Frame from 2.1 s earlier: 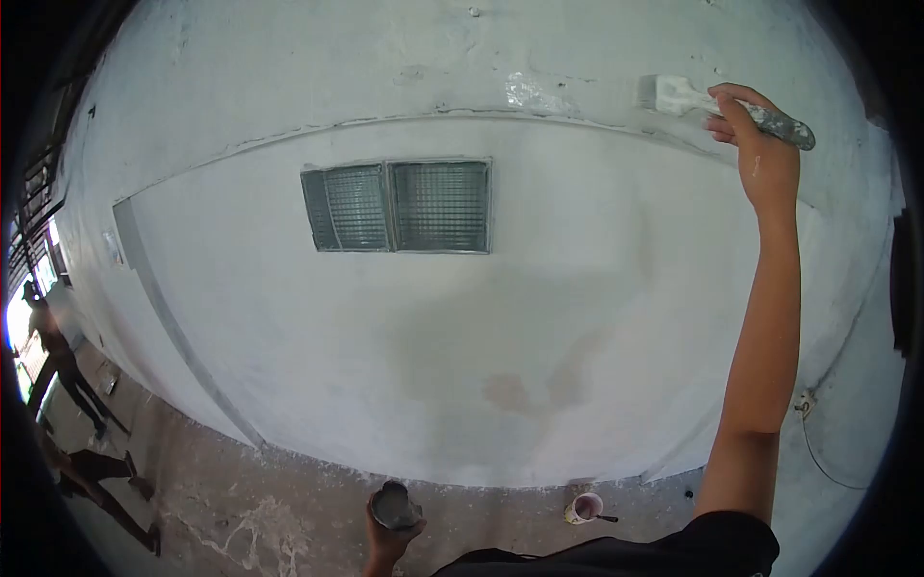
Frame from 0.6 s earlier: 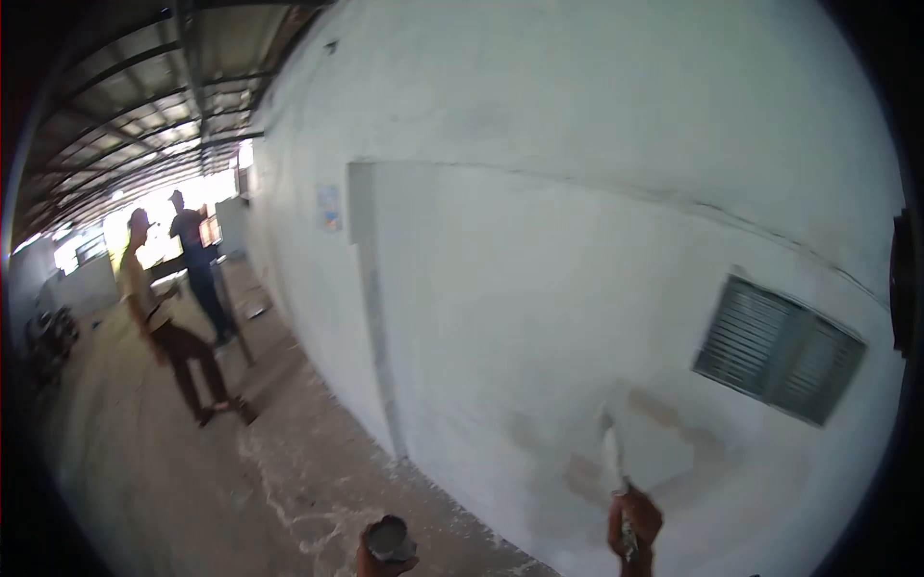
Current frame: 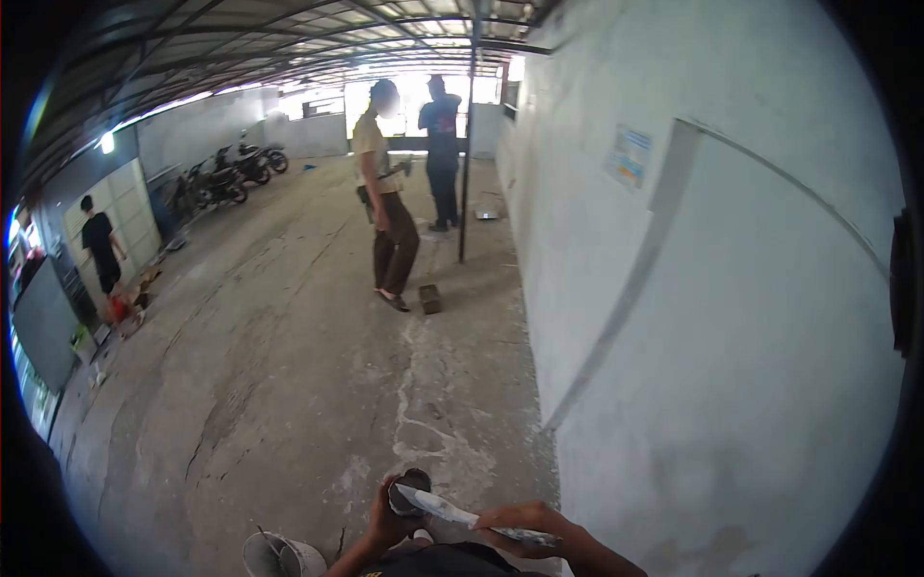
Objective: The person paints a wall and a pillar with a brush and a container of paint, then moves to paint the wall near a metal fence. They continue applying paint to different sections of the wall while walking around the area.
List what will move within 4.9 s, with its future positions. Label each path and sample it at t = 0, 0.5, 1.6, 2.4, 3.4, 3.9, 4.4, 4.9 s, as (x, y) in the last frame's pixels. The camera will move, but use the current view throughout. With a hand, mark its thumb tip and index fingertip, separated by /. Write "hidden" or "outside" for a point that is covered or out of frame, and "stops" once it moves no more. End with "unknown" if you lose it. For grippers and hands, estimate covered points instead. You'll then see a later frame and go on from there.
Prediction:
paint-covered flat brush: (471, 519) (326, 364) (256, 262) (259, 208) (289, 169) (314, 155) (335, 140) (348, 133)
small dark paint container: (410, 493) (333, 417) (261, 274) (259, 217) (288, 175) (310, 161) (333, 144) (344, 137)
left hand: (431, 519)/(400, 478) (348, 433)/(327, 402) (274, 274)/(259, 266) (267, 220)/(260, 215) (292, 177)/(289, 175) (313, 163)/(311, 159) (336, 146)/(335, 144) (346, 139)/(346, 136)
right hand: (487, 534)/(479, 525) (319, 366)/(324, 365) (311, 327)/(319, 341) (288, 244)/(293, 257) (321, 236)/(327, 244) (337, 225)/(339, 230) (353, 215)/(353, 219) (364, 186)/(365, 190)

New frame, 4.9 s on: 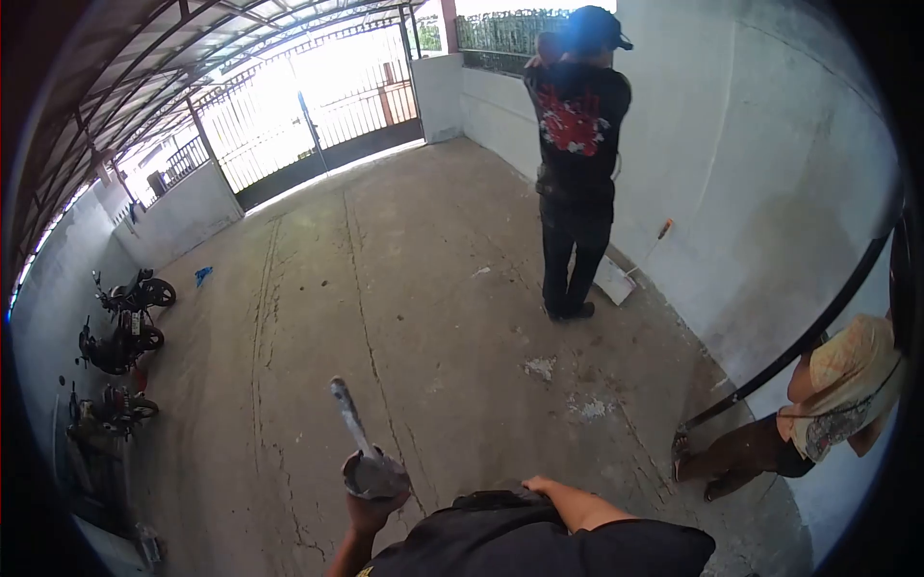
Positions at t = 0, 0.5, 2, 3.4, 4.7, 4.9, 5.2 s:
paint-covered flat brush: (357, 428) (346, 279) (401, 129) (504, 98) (491, 69) (489, 67) (484, 62)
small dark paint container: (375, 477) (355, 313) (401, 141) (493, 100) (484, 82) (483, 81) (477, 78)
left hand: (411, 498)/(370, 459) (379, 325)/(347, 301) (408, 147)/(401, 137) (494, 104)/(495, 97) (486, 85)/(483, 79) (486, 84)/(481, 79) (480, 80)/(474, 76)
right hand: (520, 488)/(521, 487) (480, 392)/(487, 398) (464, 218)/(470, 237) (503, 89)/(508, 91) (489, 69)/(489, 70) (487, 67)/(488, 68) (482, 62)/(482, 63)

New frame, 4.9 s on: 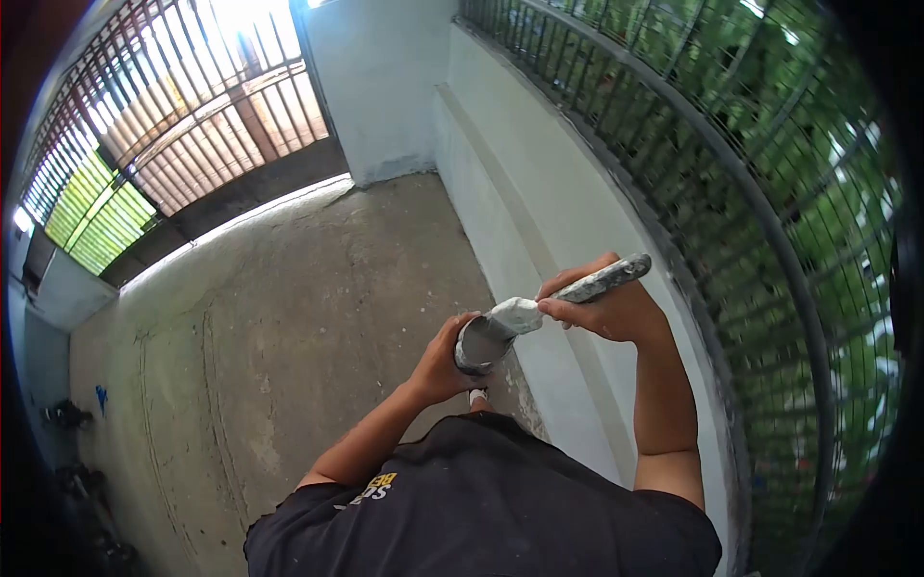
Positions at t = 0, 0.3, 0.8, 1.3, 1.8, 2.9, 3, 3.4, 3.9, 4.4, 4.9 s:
paint-covered flat brush: (563, 296) (533, 130) (417, 67) (382, 38) (381, 20) (443, 19) (446, 20) (445, 32) (450, 25) (421, 74) (423, 85)
small dark paint container: (482, 345) (459, 221) (379, 124) (350, 78) (352, 49) (354, 44) (359, 46) (366, 42) (359, 39) (339, 47) (336, 46)
left hand: (493, 379)/(475, 315) (477, 249)/(449, 196) (394, 136)/(370, 113) (362, 84)/(344, 70) (364, 53)/(346, 45) (360, 50)/(355, 41) (364, 51)/(360, 43) (370, 48)/(366, 40) (361, 46)/(362, 34) (338, 55)/(343, 42) (340, 53)/(341, 43)
right hand: (548, 308)/(549, 302) (525, 134)/(522, 136) (420, 73)/(412, 71) (387, 42)/(382, 37) (385, 22)/(380, 20) (443, 17)/(445, 18) (445, 18)/(446, 19) (444, 30)/(445, 31) (450, 22)/(453, 24) (423, 70)/(426, 74) (424, 81)/(426, 85)

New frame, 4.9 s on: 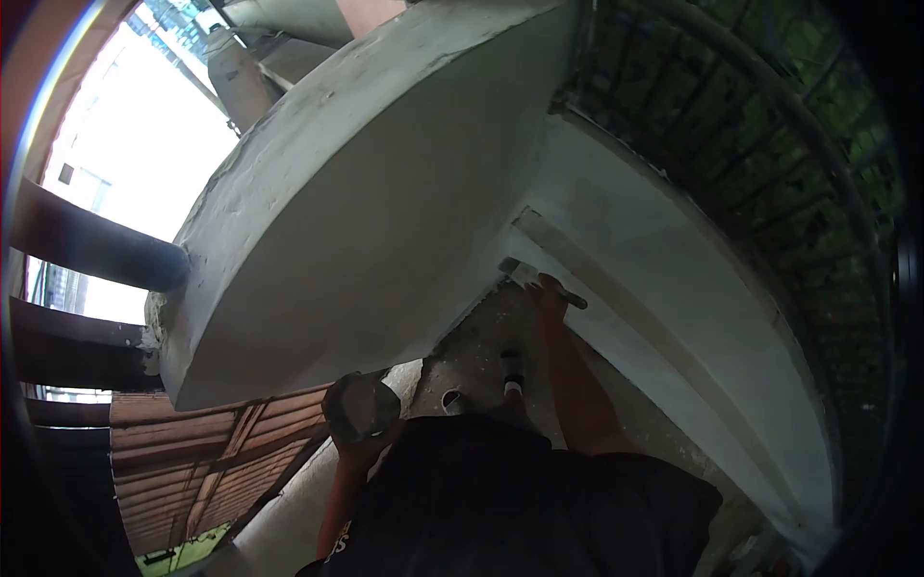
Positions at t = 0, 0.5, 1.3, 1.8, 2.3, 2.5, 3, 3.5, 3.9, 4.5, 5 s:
paint-covered flat brush: (543, 283) (517, 271) (501, 302) (476, 321) (451, 330) (471, 335) (462, 329) (437, 336) (448, 346) (430, 355) (424, 360)
small dark paint container: (361, 410) (360, 407) (322, 428) (304, 436) (302, 447) (302, 443) (302, 440) (297, 442) (297, 439) (286, 447) (292, 453)
left hand: (399, 424)/(358, 384) (401, 417)/(350, 378) (358, 447)/(304, 407) (341, 454)/(285, 417) (337, 462)/(282, 426) (338, 460)/(283, 423) (337, 456)/(283, 421) (330, 458)/(278, 424) (329, 456)/(280, 425) (318, 463)/(269, 432) (323, 469)/(274, 438)
right hand: (544, 277)/(542, 274) (515, 271)/(512, 263) (499, 298)/(498, 290) (483, 326)/(479, 313) (453, 329)/(450, 320) (471, 331)/(471, 324) (467, 332)/(465, 319) (440, 334)/(438, 326) (448, 340)/(447, 335) (434, 351)/(433, 345) (429, 358)/(426, 351)

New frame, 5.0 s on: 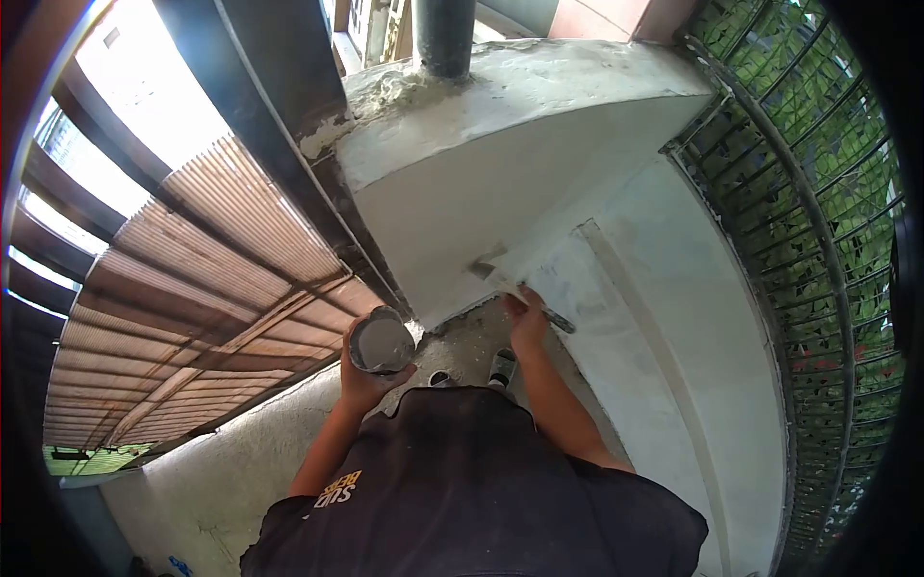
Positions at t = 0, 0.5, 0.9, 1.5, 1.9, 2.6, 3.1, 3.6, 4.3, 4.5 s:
paint-covered flat brush: (521, 296) (533, 295) (567, 457) outside outside outside (730, 527) (750, 526) (727, 539) (642, 556)
small dark paint container: (381, 343) (370, 382) (462, 443) (573, 550) (632, 556) (727, 496) (771, 500) (783, 492) (784, 473) (785, 495)
left hand: (413, 370)/(365, 319) (404, 408)/(352, 357) (474, 471)/(458, 420) (553, 570)/(581, 541) (610, 574)/(642, 546) (710, 517)/(732, 489) (757, 516)/(773, 496) (771, 508)/(785, 488) (771, 487)/(786, 473) (774, 508)/(786, 493)
right hand: (530, 293)/(523, 289) (544, 292)/(534, 288) (580, 468)/(578, 464) outside outside outside (731, 531)/(732, 526) (746, 533)/(748, 529) (723, 547)/(724, 542) (648, 559)/(641, 557)

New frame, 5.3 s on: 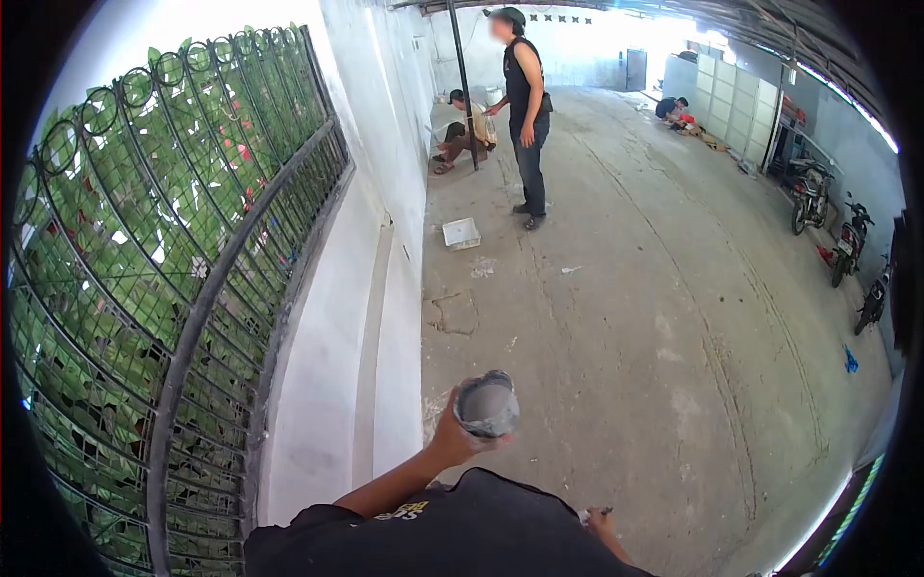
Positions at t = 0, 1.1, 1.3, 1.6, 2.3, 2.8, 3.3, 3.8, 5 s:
paint-covered flat brush: (595, 514) (567, 339) (566, 322) (534, 289) (459, 216) (413, 174) (369, 27) (358, 26) (427, 177)
small dark paint container: (487, 405) (414, 241) (417, 228) (435, 196) (424, 158) (399, 166) (396, 165) (397, 168) (414, 166)
left hand: (508, 441)/(479, 383) (432, 248)/(406, 236) (434, 234)/(410, 224) (454, 197)/(429, 196) (442, 161)/(418, 154) (414, 162)/(389, 164) (401, 161)/(376, 164) (393, 162)/(369, 168) (419, 158)/(400, 161)
right hand: (593, 507)/(588, 515) (573, 343)/(560, 340) (569, 324)/(559, 316) (549, 279)/(545, 267) (486, 226)/(488, 228) (419, 171)/(418, 175) (366, 30)/(367, 26) (357, 28)/(355, 27) (430, 177)/(430, 177)

